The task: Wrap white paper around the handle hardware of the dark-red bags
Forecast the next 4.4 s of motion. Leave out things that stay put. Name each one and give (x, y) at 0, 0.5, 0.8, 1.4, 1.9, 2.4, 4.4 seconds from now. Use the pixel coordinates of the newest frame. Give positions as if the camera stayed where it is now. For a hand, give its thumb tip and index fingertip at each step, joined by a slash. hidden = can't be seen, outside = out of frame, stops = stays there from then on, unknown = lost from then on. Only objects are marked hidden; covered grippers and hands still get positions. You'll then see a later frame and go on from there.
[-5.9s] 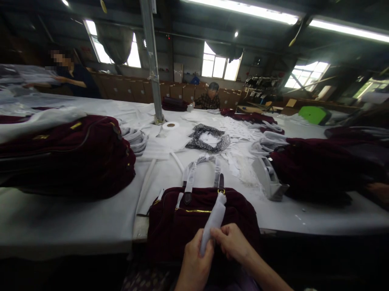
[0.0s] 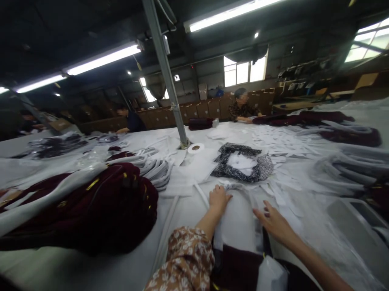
dark-red bag with white-wrapped shoulder strap: (246, 272) (246, 272) (246, 272) (237, 238) (238, 226) (238, 217) (17, 246)
left hand: (229, 194)/(223, 191) (208, 223)/(203, 208) (217, 202)/(207, 192) (226, 192)/(228, 188) (231, 174)/(231, 181) (240, 166)/(240, 169) outside

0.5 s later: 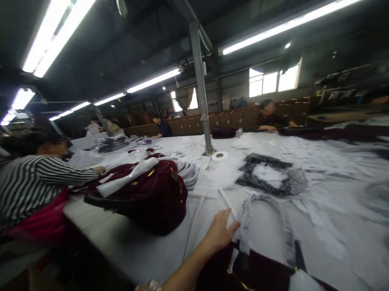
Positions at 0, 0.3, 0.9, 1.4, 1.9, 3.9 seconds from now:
dark-red bag with white-wrapped shoulder strap: (261, 275) (261, 275) (267, 246) (268, 234) (268, 225) (172, 185)
left hand: (240, 221)/(233, 208) (246, 205)/(236, 195) (255, 199)/(257, 196) (261, 182)/(261, 189) (270, 176)/(270, 178) (97, 147)/(101, 134)

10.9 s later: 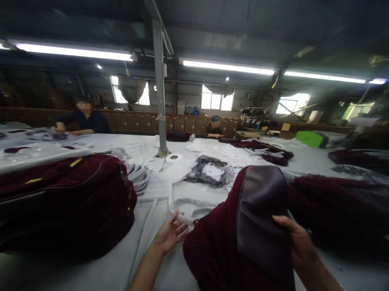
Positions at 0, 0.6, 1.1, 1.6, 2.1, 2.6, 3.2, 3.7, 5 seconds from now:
dark-red bag with gold charm: (243, 234) (250, 158) (214, 257) (210, 269) (210, 269) (216, 259) (219, 237) (215, 226) (210, 232)
left hand: (179, 212)/(183, 214) (176, 184)/(183, 189) (178, 208)/(183, 215) (181, 246)/(182, 241) (192, 207)/(182, 201) (194, 199)/(193, 194) (202, 191)/(201, 186) (202, 182)/(206, 174) (192, 176)/(192, 180)
right hand: (272, 219)/(265, 219) (260, 170)/(253, 160) (219, 278)/(216, 278) (250, 278)/(243, 262) (240, 234)/(238, 223) (254, 229)/(251, 224) (218, 189)/(219, 191) (207, 184)/(207, 187) (215, 206)/(213, 200)

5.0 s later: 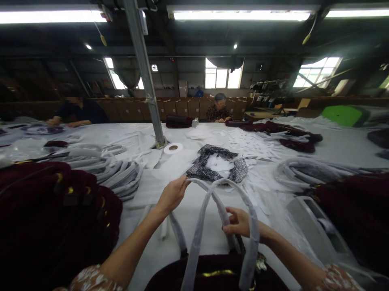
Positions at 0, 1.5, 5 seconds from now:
dark-red bag with gold charm: (216, 277) (218, 290) outside
left hand: (189, 181)/(189, 186) (205, 191)/(205, 196) outside/(193, 287)
right hand: (224, 225)/(220, 211) (234, 191)/(235, 188) (264, 204)/(263, 208)

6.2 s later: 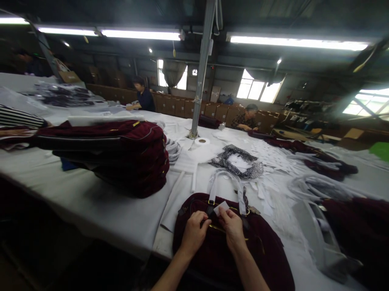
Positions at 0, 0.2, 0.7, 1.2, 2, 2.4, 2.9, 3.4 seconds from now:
small white paper piece: (221, 208) (217, 209) (212, 211) stops
left hand: (208, 220)/(210, 221) (208, 221)/(210, 222) (207, 222)/(202, 207) (205, 213)/(206, 216) (208, 213)/(207, 215) (208, 214)/(206, 206) (208, 214)/(208, 218) (206, 216)/(208, 218)
right hand: (220, 207)/(220, 212) (216, 209)/(215, 212) (214, 210)/(210, 215) (218, 210)/(215, 204) (219, 209)/(213, 204) (212, 214)/(207, 209) (211, 215)/(207, 212) (212, 214)/(209, 215)

